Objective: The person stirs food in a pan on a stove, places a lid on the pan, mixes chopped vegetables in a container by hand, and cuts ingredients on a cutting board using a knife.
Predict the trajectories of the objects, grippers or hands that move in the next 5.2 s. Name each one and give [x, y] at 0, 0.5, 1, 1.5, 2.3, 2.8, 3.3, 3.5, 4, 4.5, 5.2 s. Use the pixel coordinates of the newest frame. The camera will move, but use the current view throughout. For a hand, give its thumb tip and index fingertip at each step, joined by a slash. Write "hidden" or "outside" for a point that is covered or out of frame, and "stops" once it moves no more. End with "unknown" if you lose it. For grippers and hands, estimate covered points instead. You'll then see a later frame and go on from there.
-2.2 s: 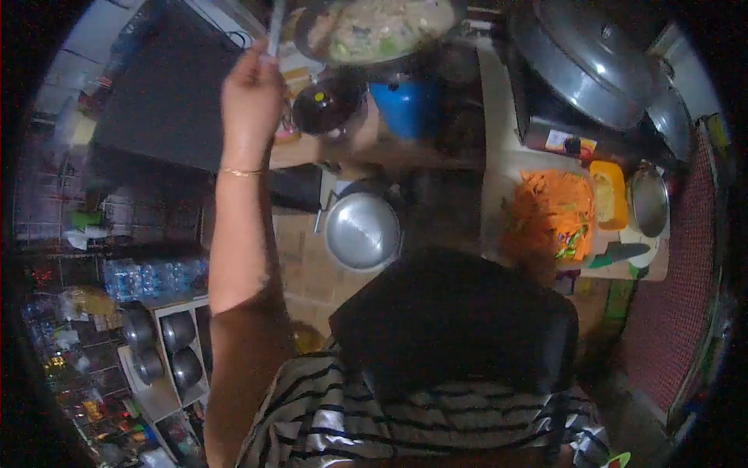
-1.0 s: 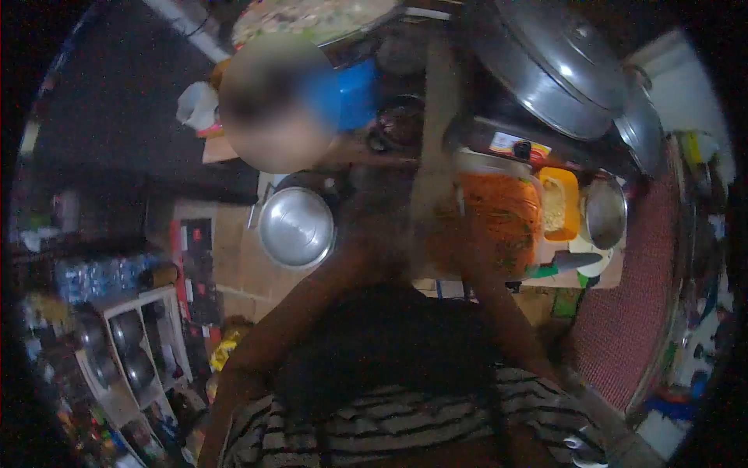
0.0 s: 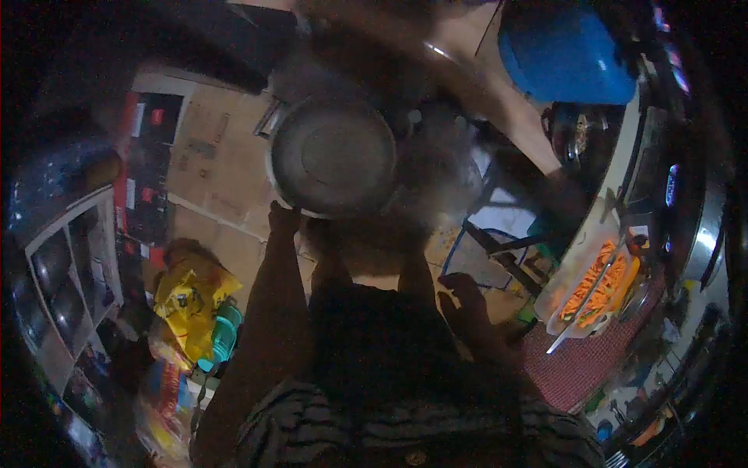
long metal serving spoon: [596, 284] [596, 284] [596, 284] [596, 284] [596, 284] [596, 284] [596, 284] [596, 284] [596, 284] [598, 300] [584, 325]
shallow aluminum pan lid: [332, 156] [329, 157] [329, 163] [335, 220] hidden hidden hidden hidden hidden hidden hidden
clear plastic container of chopped vegetables: [594, 284] [594, 284] [594, 284] [594, 284] [594, 284] [594, 284] [594, 284] [594, 284] [594, 284] [594, 285] [582, 275]
left hand: [298, 204]/[277, 201] [301, 206]/[288, 201] [294, 197]/[294, 194] [270, 277]/[272, 252] unknown
right hand: [449, 290]/[451, 274] [442, 298]/[445, 289] [412, 280]/[418, 271] [371, 300]/[373, 275] [598, 424]/[614, 390] [569, 345]/[566, 341] [512, 370]/[512, 370] [495, 381]/[495, 380] [472, 375]/[471, 371] [582, 339]/[587, 332] [585, 330]/[587, 323]

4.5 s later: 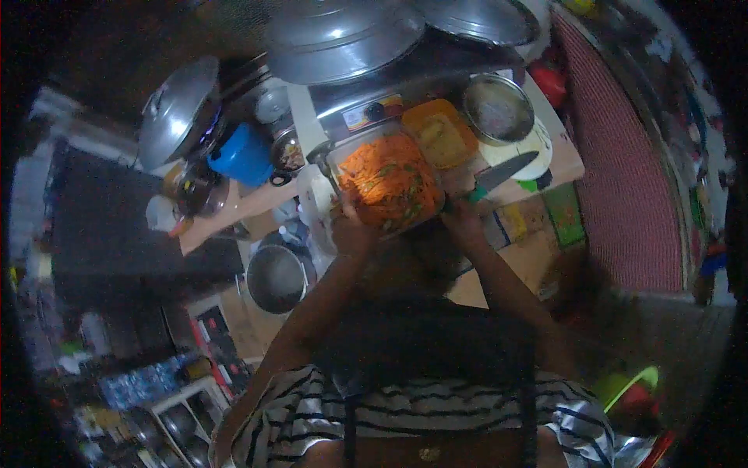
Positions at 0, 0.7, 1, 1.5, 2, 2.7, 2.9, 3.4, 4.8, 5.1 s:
long metal serving spoon: [340, 199] [325, 227] [360, 199] [457, 136] [455, 135] stops
clear plastic container of chopped vegetables: [386, 181] [383, 188] [375, 188] [370, 191] stops
left hand: [376, 213]/[346, 191] [340, 255]/[340, 247] [362, 240]/[365, 233] [485, 189]/[475, 174] [419, 184]/[416, 158] [347, 209]/[324, 193] [332, 235]/[306, 231] [336, 243]/[315, 241] [352, 231]/[328, 227] [397, 219]/[390, 209]
right hand: [444, 212]/[451, 200] [447, 203]/[450, 195] [434, 201]/[439, 193] [460, 154]/[458, 143] [463, 153]/[460, 134] [399, 163]/[389, 140] [388, 166]/[380, 143] [374, 199]/[356, 174] [388, 162]/[372, 155] [415, 185]/[407, 181]

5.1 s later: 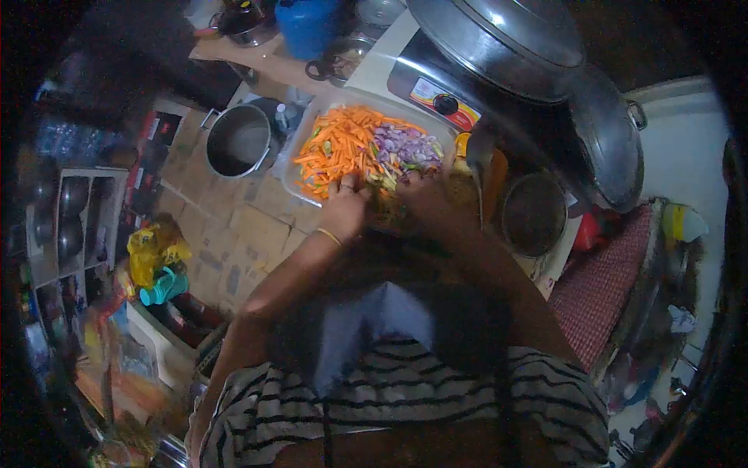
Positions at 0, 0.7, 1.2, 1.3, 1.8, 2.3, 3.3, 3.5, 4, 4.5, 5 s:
left hand: [365, 209]/[370, 194] [355, 194]/[354, 185] [365, 213]/[370, 202] [372, 206]/[375, 196] [367, 172]/[364, 159] [299, 174]/[288, 157] [334, 180]/[326, 164] [376, 214]/[380, 204] [390, 202]/[386, 191] [373, 188]/[375, 178] [382, 213]/[385, 204]
right hand: [409, 199]/[407, 187] [414, 178]/[411, 176] [415, 169]/[410, 157] [417, 174]/[410, 162] [410, 181]/[407, 164] [358, 166]/[371, 129] [406, 149]/[406, 145] [400, 179]/[398, 169] [421, 185]/[422, 176] [416, 170]/[417, 166] [407, 183]/[400, 166]

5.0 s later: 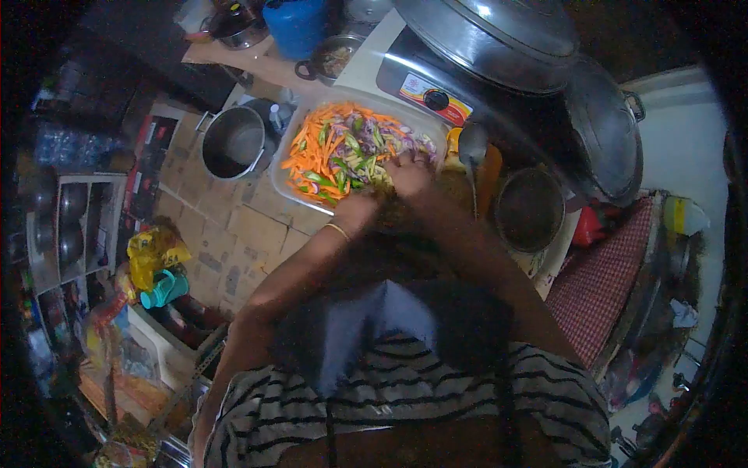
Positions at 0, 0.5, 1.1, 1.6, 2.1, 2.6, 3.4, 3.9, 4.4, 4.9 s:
handful of sliced vegetables: hidden hidden hidden [404, 167] [449, 187] [529, 202] [523, 208] stops
left hand: [374, 212]/[376, 202] [346, 198]/[345, 185] [350, 212]/[357, 202] [341, 207]/[340, 202] [358, 197]/[355, 189] [408, 212]/[408, 200] [347, 225]/[339, 216] [348, 235]/[342, 226] stops
right hand: [399, 180]/[391, 163] [406, 170]/[408, 160] [383, 203]/[392, 180] [392, 175]/[393, 161] [435, 198]/[438, 175] [526, 211]/[537, 196] [496, 192]/[502, 179] [379, 202]/[375, 183] [388, 225]/[377, 209] [403, 201]/[386, 199]

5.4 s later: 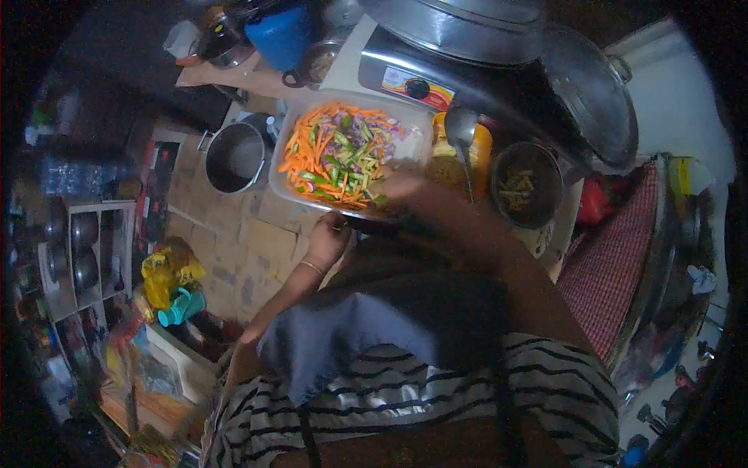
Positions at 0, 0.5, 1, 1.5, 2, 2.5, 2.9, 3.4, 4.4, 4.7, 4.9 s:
handful of sliced vegetables: [380, 187] [387, 164] [542, 174] hidden hidden hidden hidden hidden hidden hidden hidden
handful of sliced vegetables: hidden hidden hidden hidden hidden [395, 165] [416, 170] [525, 180] hidden hidden hidden
left hand: [348, 229]/[344, 222] [348, 234]/[343, 224] [349, 229]/[344, 225] [347, 232]/[341, 225] [331, 237]/[327, 230] [337, 234]/[331, 229] [358, 239]/[358, 229] [364, 247]/[364, 233] [342, 244]/[339, 234] [325, 180]/[301, 155] [326, 186]/[299, 144]
right hand: [391, 188]/[382, 173] [387, 183]/[377, 171] [515, 175]/[519, 167] [380, 186]/[377, 166] [381, 175]/[380, 159] [386, 180]/[392, 151] [408, 183]/[409, 163] [535, 168]/[538, 159] [534, 158]/[539, 155] [409, 155]/[410, 153] [370, 150]/[377, 145]

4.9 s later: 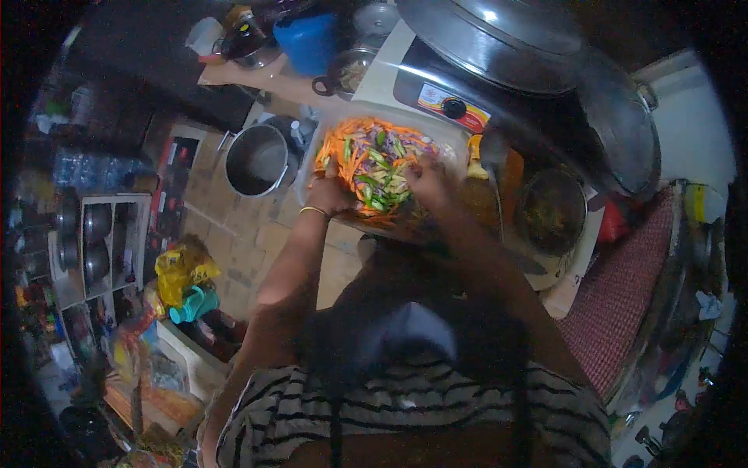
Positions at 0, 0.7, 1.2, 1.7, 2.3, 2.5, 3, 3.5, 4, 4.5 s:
long metal serving spoon: [499, 205] [499, 205] [499, 205] [499, 205] [499, 205] [499, 205] [499, 205] [509, 235] [487, 224] [473, 242]
left hand: [356, 202]/[329, 157] [379, 181]/[385, 150] [367, 206]/[359, 197] [374, 186]/[369, 168] [361, 204]/[363, 187] [379, 219]/[389, 206] [462, 266]/[463, 256] [505, 285]/[492, 270] [456, 275]/[440, 261] [416, 288]/[407, 281]
right hand: [404, 169]/[410, 164] [403, 176]/[397, 162] [411, 206]/[416, 187] [393, 179]/[398, 162] [411, 196]/[412, 192] [396, 224]/[400, 219] [567, 246]/[578, 241] [570, 233]/[572, 224] [578, 229]/[577, 224] [479, 185]/[477, 170]

